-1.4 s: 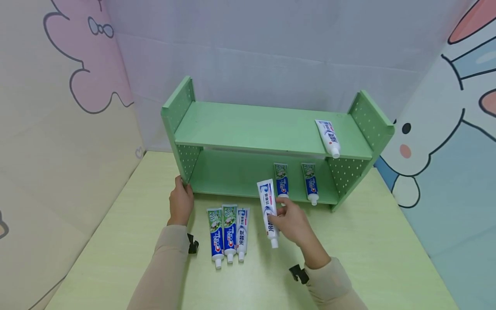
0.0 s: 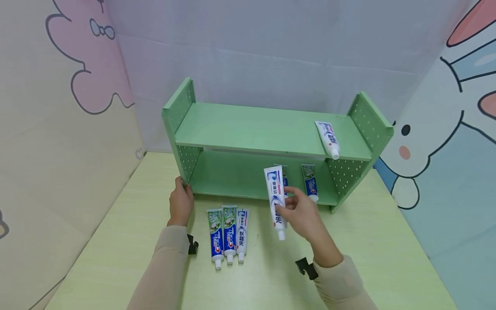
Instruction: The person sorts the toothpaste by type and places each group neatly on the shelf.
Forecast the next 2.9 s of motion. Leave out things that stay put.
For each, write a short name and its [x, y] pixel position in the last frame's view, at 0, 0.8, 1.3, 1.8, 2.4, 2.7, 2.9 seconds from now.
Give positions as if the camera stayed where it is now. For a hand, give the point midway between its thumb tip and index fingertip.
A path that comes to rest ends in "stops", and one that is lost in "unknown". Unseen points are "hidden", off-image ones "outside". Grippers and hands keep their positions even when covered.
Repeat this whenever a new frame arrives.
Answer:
white toothpaste tube: [277, 201] [282, 189] [285, 181] [288, 172] [290, 162] [291, 157] [292, 154]
right hand: [279, 198] [284, 186] [287, 178] [290, 170] [293, 158] [294, 154] [295, 151]

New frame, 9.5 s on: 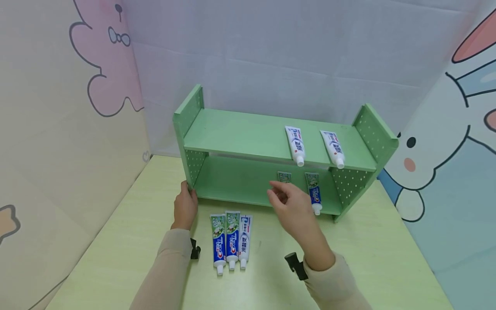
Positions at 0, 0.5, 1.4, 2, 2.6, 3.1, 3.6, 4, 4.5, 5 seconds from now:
right hand: [267, 189] [260, 198] [255, 207] [254, 213] [252, 220] [251, 226] [249, 230] [248, 232] [247, 233] [245, 237]

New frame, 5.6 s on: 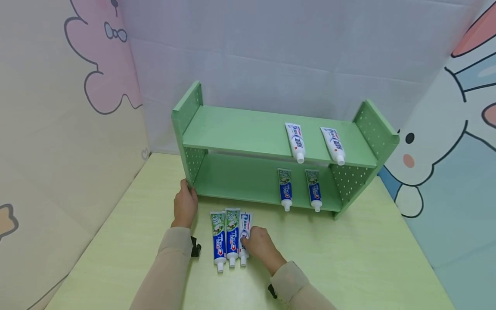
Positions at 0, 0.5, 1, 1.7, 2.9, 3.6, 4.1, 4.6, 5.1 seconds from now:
white toothpaste tube: [245, 238] [245, 237] [245, 237] [245, 237] [248, 237] [249, 233] [249, 230] [249, 226] [250, 220]
right hand: [244, 239] [244, 240] [244, 239] [244, 240] [249, 234] [250, 231] [249, 229] [249, 225] [250, 219]

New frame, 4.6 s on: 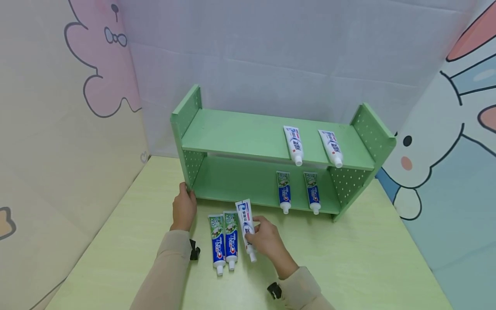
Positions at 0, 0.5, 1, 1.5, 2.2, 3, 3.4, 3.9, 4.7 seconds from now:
white toothpaste tube: [247, 229] [249, 223] [249, 219] [249, 216] [251, 212] [251, 206] [252, 203] [253, 200] [253, 190]
right hand: [248, 227] [249, 222] [250, 218] [250, 214] [251, 210] [252, 205] [253, 202] [253, 198] [254, 189]

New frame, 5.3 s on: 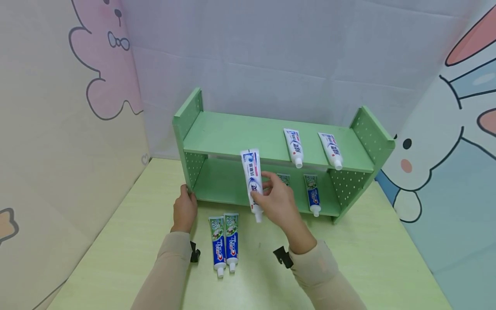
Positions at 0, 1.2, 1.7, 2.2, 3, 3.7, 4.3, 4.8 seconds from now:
white toothpaste tube: [254, 184] [253, 163] [250, 156] [249, 150] [251, 141] [250, 137] [249, 141] [249, 141]
right hand: [255, 183] [252, 161] [250, 154] [249, 148] [251, 139] [250, 135] [250, 137] [249, 143]

